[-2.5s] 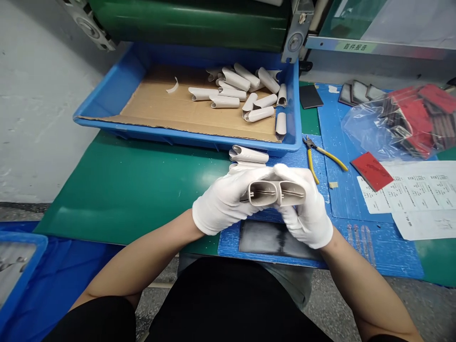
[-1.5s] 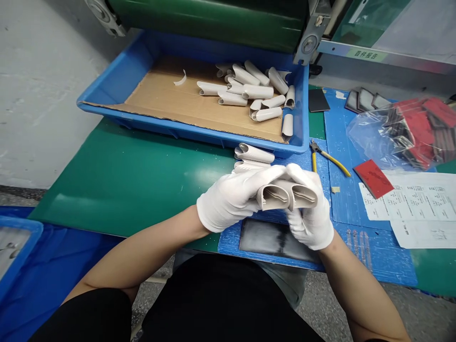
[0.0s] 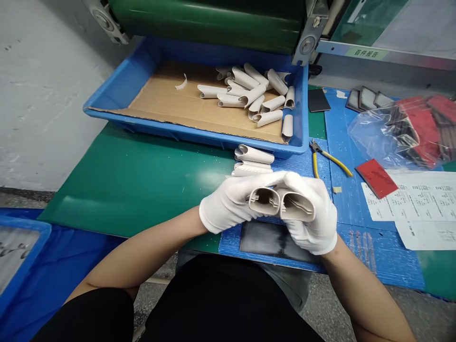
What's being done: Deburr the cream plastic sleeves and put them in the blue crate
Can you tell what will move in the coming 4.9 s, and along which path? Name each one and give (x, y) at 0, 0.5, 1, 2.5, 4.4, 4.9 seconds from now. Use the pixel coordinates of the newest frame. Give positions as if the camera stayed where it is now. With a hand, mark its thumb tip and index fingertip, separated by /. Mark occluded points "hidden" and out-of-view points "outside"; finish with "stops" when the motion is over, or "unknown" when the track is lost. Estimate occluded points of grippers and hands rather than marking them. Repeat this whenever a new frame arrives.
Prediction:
pair of cream plastic sleeves: (281, 202) (287, 192) (285, 184) (285, 171) (288, 171) (288, 171)
yellow-handled cutting pliers: (322, 156) (322, 156) (322, 156) (322, 156) (325, 147) (346, 136)
left hand: (278, 201)/(288, 180) (273, 198)/(280, 168) (275, 195)/(277, 166) (244, 207)/(274, 174) (280, 123)/(278, 110) (273, 111)/(275, 96)
right hand: (282, 217)/(286, 172) (280, 204)/(286, 165) (277, 195)/(279, 161) (283, 184)/(292, 171) (328, 159)/(327, 157) (342, 147)/(340, 142)

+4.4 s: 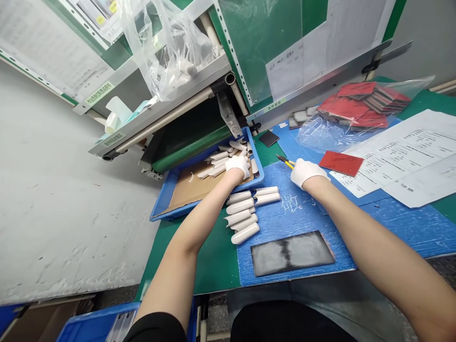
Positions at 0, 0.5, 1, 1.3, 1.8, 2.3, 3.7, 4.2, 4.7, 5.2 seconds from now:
yellow-handled cutting pliers: (289, 163) (288, 153) (256, 201) (255, 204) (251, 208) (250, 209) (257, 203) (291, 166) (291, 164) (274, 173)
cream plastic sleeve: hidden hidden (211, 210) (221, 212) (221, 210) (227, 211) (214, 209) (216, 214) (214, 211) (238, 236)
cream plastic sleeve: hidden hidden hidden hidden hidden hidden hidden (217, 201) (220, 204) (234, 220)
cream plastic sleeve: hidden hidden hidden hidden hidden hidden hidden (207, 206) (206, 203) (225, 213)
left hand: (250, 167)/(245, 161) (235, 168)/(232, 160) (221, 204)/(215, 203) (229, 207)/(221, 202) (228, 205)/(223, 203) (233, 206)/(227, 203) (225, 204)/(216, 201) (226, 208)/(212, 203) (224, 211)/(213, 203) (259, 236)/(243, 229)
right hand: (293, 171)/(297, 168) (287, 162)/(288, 158) (261, 201)/(249, 183) (261, 203)/(248, 187) (258, 205)/(243, 190) (256, 205)/(243, 190) (260, 203)/(248, 190) (289, 174)/(299, 166) (284, 168)/(302, 158) (237, 216)/(235, 225)

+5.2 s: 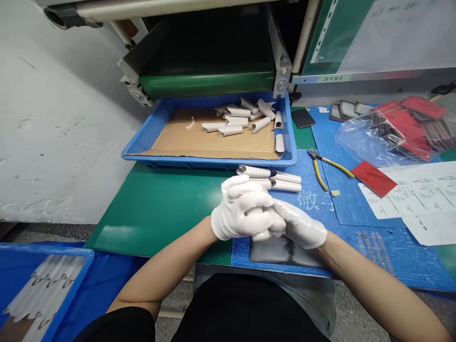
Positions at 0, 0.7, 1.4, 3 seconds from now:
cream plastic sleeve: (256, 221) (268, 187) (244, 199) (238, 207)
cream plastic sleeve: (254, 201) (281, 185) (266, 204) (259, 208)
cream plastic sleeve: (245, 189) (296, 188) (289, 205) (284, 207)
left hand: (281, 229)/(262, 214) (268, 205)/(260, 168) (272, 214)/(270, 190) unknown
right hand: (271, 201)/(251, 206) (271, 195)/(279, 179) (261, 211)/(264, 192) (273, 213)/(270, 182)

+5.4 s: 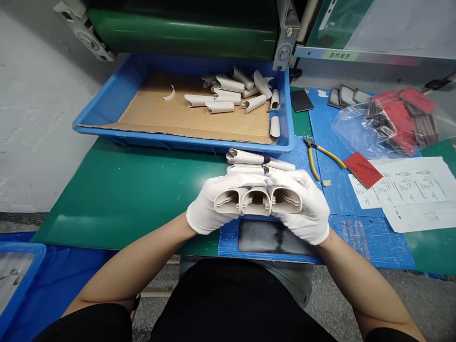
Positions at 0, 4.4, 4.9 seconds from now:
cream plastic sleeve: (227, 200) (242, 187) (247, 190)
cream plastic sleeve: (256, 200) (258, 190) (263, 190)
left hand: (262, 199)/(264, 186) (248, 183)/(266, 174) (243, 178)/(265, 168)

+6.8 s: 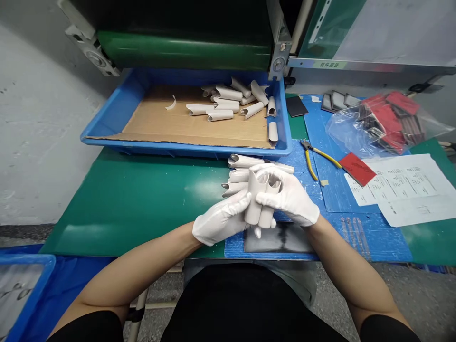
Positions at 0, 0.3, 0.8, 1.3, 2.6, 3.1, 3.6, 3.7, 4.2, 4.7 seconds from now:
cream plastic sleeve: (254, 198) (261, 199) (306, 273) (379, 331) (296, 282) (265, 264) (267, 261) (271, 258) (275, 262) (277, 266)
cream plastic sleeve: (269, 202) (274, 219) hidden hidden hidden hidden hidden hidden hidden hidden
red sanding pad: (357, 169) (357, 169) (357, 169) (357, 169) (357, 169) (349, 164) (364, 203) (330, 239) (320, 254) (308, 268)
left hand: (251, 191)/(276, 199) (271, 236)/(281, 195) (319, 303)/(300, 244) outside/(373, 287) (299, 294)/(298, 247) (266, 240)/(282, 267) (264, 235)/(266, 283) (267, 235)/(269, 279) (270, 237)/(275, 289) (270, 240)/(289, 273)
right hand: (252, 199)/(249, 176) (269, 205)/(260, 177) (390, 298)/(374, 290) (334, 256)/(326, 254) (311, 301)/(303, 257) (339, 170)/(354, 169) (342, 211)/(361, 180) (310, 255)/(325, 209) (310, 259)/(313, 254) (301, 259)/(297, 259)

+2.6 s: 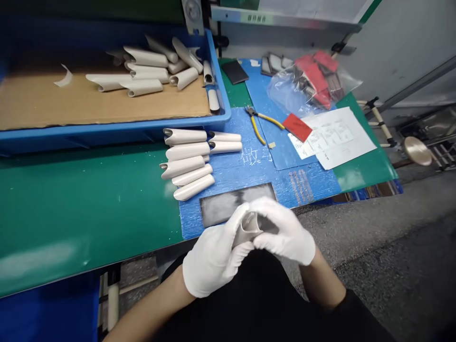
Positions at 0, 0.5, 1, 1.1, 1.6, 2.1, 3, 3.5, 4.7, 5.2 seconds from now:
cream plastic sleeve: (244, 231) (212, 225) (214, 223) (219, 219) (224, 221) (227, 224) (233, 231) (237, 226) (233, 220) (237, 213)
red sanding pad: (297, 127) (294, 123) (300, 149) (271, 185) (264, 201) (251, 215) (258, 225) (261, 218) (276, 185) (285, 142)
left hand: (251, 241)/(247, 202) (211, 204)/(226, 222) (209, 200)/(215, 242) (212, 199)/(219, 237) (216, 201)/(226, 244) (217, 204)/(239, 227) (225, 208)/(241, 218) (229, 207)/(243, 218) (229, 202)/(233, 237) (235, 208)/(225, 188)
right hand: (255, 241)/(248, 207) (286, 130)/(298, 127) (285, 161)/(294, 129) (258, 205)/(264, 160) (258, 209)/(259, 203) (245, 210)/(243, 211) (250, 213)/(254, 226) (253, 216)/(261, 229) (270, 185)/(271, 190) (279, 140)/(312, 115)

